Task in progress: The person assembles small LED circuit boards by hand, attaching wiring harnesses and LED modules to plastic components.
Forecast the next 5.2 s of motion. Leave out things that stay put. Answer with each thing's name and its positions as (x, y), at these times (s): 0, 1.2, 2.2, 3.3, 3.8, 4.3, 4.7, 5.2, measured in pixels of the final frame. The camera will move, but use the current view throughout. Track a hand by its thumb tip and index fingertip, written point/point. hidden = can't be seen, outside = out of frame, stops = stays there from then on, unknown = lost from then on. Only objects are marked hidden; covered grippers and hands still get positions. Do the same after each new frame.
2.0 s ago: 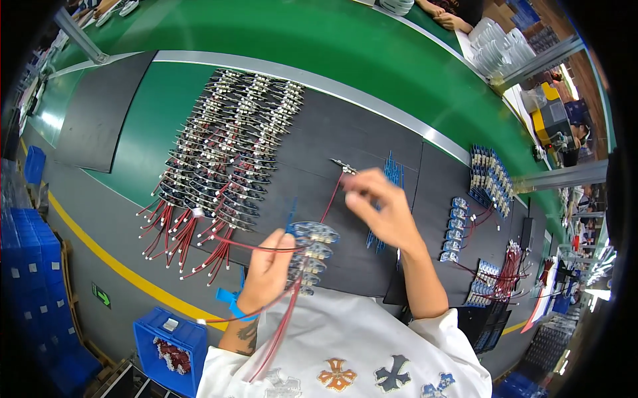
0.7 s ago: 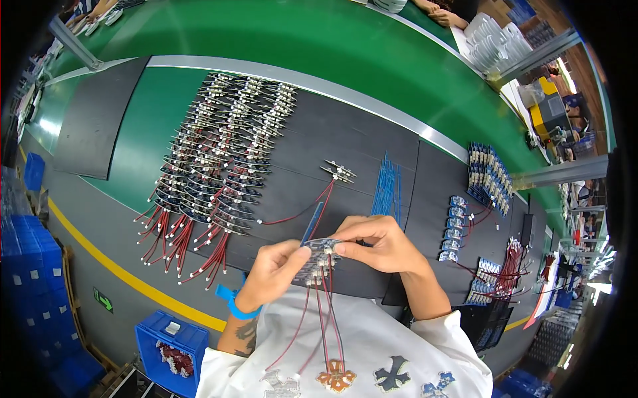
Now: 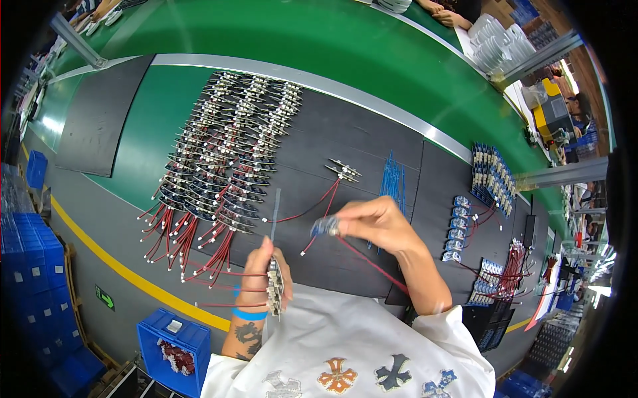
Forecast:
bunch of small circuit boards with red wires: (344, 171) (344, 171) (344, 171) (344, 171) (344, 171) (343, 186) (341, 186) (339, 156)
partial strip of wired circuit boards: (275, 287) (254, 270) (308, 266) hidden hidden hidden hidden hidden
thin blue edge rail: (275, 219) (234, 214) (284, 205) (376, 223) (408, 241) stops
left hand: (257, 235)/(277, 281) (226, 247)/(251, 257) (291, 259)/(301, 274) (351, 256)/(331, 262) (325, 223)/(315, 212) (329, 212)/(322, 207) (325, 212)/(320, 212) (322, 179)/(316, 182)
right hand: (337, 230)/(327, 220) (339, 197)/(345, 185) (321, 276)/(313, 259) (361, 220)/(362, 205) (375, 184)/(379, 171) (350, 172)/(344, 164) (351, 175)/(345, 168) (359, 154)/(356, 145)

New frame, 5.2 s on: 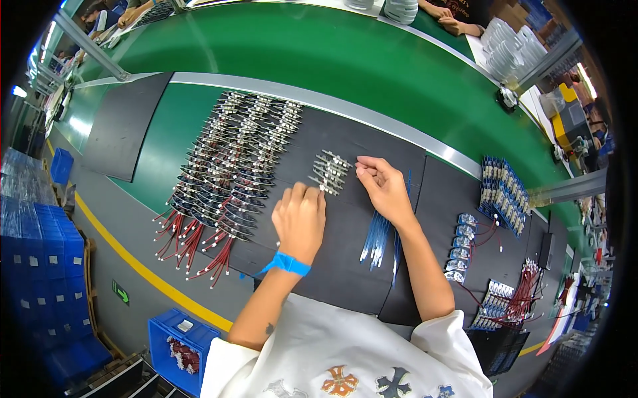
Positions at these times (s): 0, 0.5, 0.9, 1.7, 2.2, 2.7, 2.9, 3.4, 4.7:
bunch of small circuit boards with red wires: (331, 172) (323, 128) (326, 125) (319, 125) stops
strip of six wired circuit boards: (461, 248) (461, 248) (461, 248) (441, 261) (375, 243) (355, 254) (361, 253) (372, 253) (372, 264)
thin blue edge rail: hidden hidden hidden hidden (395, 249) (375, 262) (380, 258) (383, 265) (380, 277)
left hand: (321, 193)/(315, 197) (311, 144)/(307, 148) (313, 139)/(306, 145) (403, 283)/(406, 253) (357, 228)/(376, 238) (345, 237)/(353, 249) (352, 243)/(360, 250) (355, 232)/(370, 245) (359, 239)/(370, 259)
right hand: (358, 170)/(357, 160) (357, 173)/(354, 164) (370, 176)/(370, 162) (489, 261)/(505, 232) (378, 287)/(385, 282) (342, 302)/(355, 303) (343, 303)/(350, 305) (344, 305)/(358, 309) (346, 308)/(359, 311)

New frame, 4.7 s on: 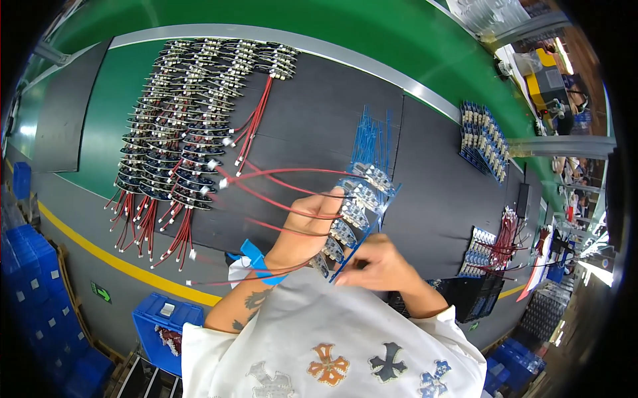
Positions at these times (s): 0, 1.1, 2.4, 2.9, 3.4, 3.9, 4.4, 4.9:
strip of six wired circuit boards: (353, 217) (356, 194) hidden hidden hidden hidden hidden hidden
bunch of small circuit boards with red wires: hidden hidden (326, 163) (318, 174) (313, 179) stops
thin blue edge rail: (367, 232) (378, 227) (429, 160) (430, 161) (429, 160) (368, 257) (317, 280) (319, 301)
left hand: (339, 191)/(352, 212) (341, 187)/(344, 216) (322, 159)/(315, 161) (315, 208)/(329, 194) (304, 197)/(304, 191) (310, 173)/(341, 201) (240, 212)/(220, 176) (251, 221)/(275, 196)
right hand: (333, 272)/(347, 273) (388, 199)/(375, 230) (443, 145)/(428, 164) (443, 145)/(428, 164) (443, 143)/(427, 164) (370, 236)/(364, 256) (294, 245)/(311, 246) (307, 260)/(309, 263)

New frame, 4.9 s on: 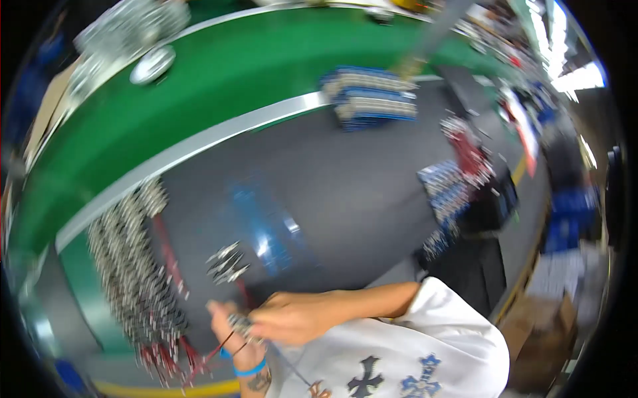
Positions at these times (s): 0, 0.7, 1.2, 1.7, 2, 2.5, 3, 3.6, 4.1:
bunch of small circuit boards with red wires: (227, 263) (227, 263) (227, 263) (227, 263) (227, 263) (227, 275) (224, 285) stops
thin blue edge rail: (284, 360) (325, 199) stops
left hand: (216, 326)/(217, 298) (248, 284)/(244, 293) (250, 285)/(248, 293) (245, 309)/(233, 312) (263, 303)/(243, 305) (253, 292)/(241, 294) (241, 307)/(236, 307) (247, 304)/(239, 304) (247, 300)/(238, 299)
right hand: (255, 337)/(266, 333) (273, 287)/(255, 267) (273, 282)/(261, 273) (252, 271)/(243, 268) (261, 284)/(253, 282) (241, 249)/(233, 243) (249, 278)/(240, 273) (250, 278)/(248, 276) (240, 255)/(232, 249)

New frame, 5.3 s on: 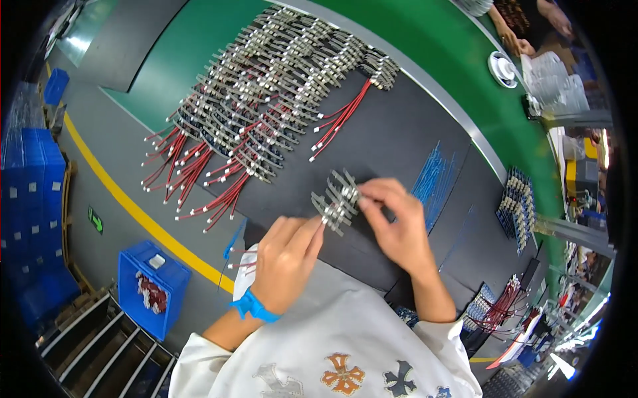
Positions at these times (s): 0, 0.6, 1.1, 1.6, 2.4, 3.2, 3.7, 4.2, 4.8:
bunch of small circuit boards with red wires: (338, 201) (368, 96) stops
blue panel of wired circuit boards: (477, 307) (477, 307) (479, 309) (480, 310) (412, 237) (387, 251) (385, 245) (355, 252) (344, 255)
strip of four wired circuit boards: hidden hidden hidden hidden hidden (411, 275) (475, 268) stops
pair of small blue circuit boards: hidden hidden hidden hidden hidden hidden (407, 207) (395, 215) (395, 215)
small blue circuit board with red wire: hidden hidden hidden hidden hidden hidden hidden (372, 223) (357, 232)
left hand: (318, 229)/(319, 221) (350, 114)/(342, 116) (363, 138)/(371, 94) (367, 162)/(382, 118) (400, 213)/(416, 214) (374, 195)/(402, 222) (386, 190)/(407, 224) (361, 197)/(368, 205) (346, 212)/(351, 218)
right hand: (365, 203)/(363, 189) (388, 98)/(387, 86) (509, 267)/(513, 263) (480, 311)/(482, 312) (534, 299)/(528, 279) (442, 238)/(418, 239) (499, 253)/(483, 261) (529, 326)/(520, 316) (437, 215)/(443, 202)

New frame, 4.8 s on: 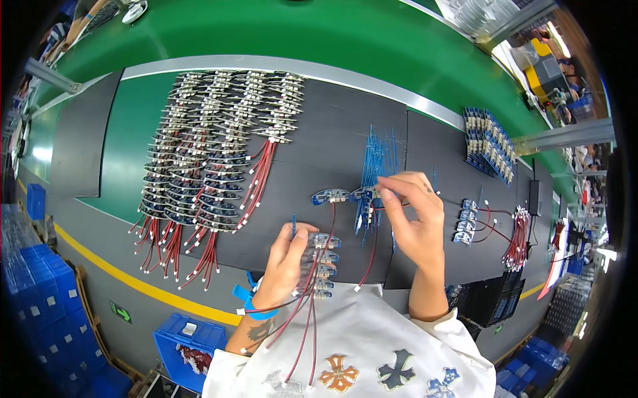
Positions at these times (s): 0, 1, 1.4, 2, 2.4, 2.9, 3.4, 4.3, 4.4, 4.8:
blue panel of wired circuit boards: (319, 266) (315, 248) (315, 249) (320, 257) (317, 263) (296, 307) (301, 301) (307, 264) (307, 264) (301, 250)
small blue circuit board with red wire: (330, 197) (352, 224) (364, 208) (333, 216) (330, 230) (271, 144) (275, 149) (271, 154) stops
small blue circuit board with red wire: (324, 242) (327, 216) (326, 214) (316, 247) (310, 268) (303, 291) (309, 284) (312, 221) (317, 215) (307, 223)
left hand: (304, 229)/(315, 232) (304, 198)/(321, 206) (306, 202)/(323, 209) (318, 219)/(328, 211) (316, 231)/(320, 211) (286, 261)/(313, 264) (295, 258)/(316, 259) (294, 243)/(313, 244) (294, 237)/(314, 243) (289, 229)/(300, 213)
right hand: (384, 195)/(383, 182) (347, 230)/(340, 221) (365, 213)/(350, 195) (341, 223)/(336, 205) (342, 238)/(334, 220) (288, 149)/(285, 137) (286, 155)/(284, 148) (327, 223)/(318, 218) (330, 216)/(323, 212) (320, 218)/(315, 206)

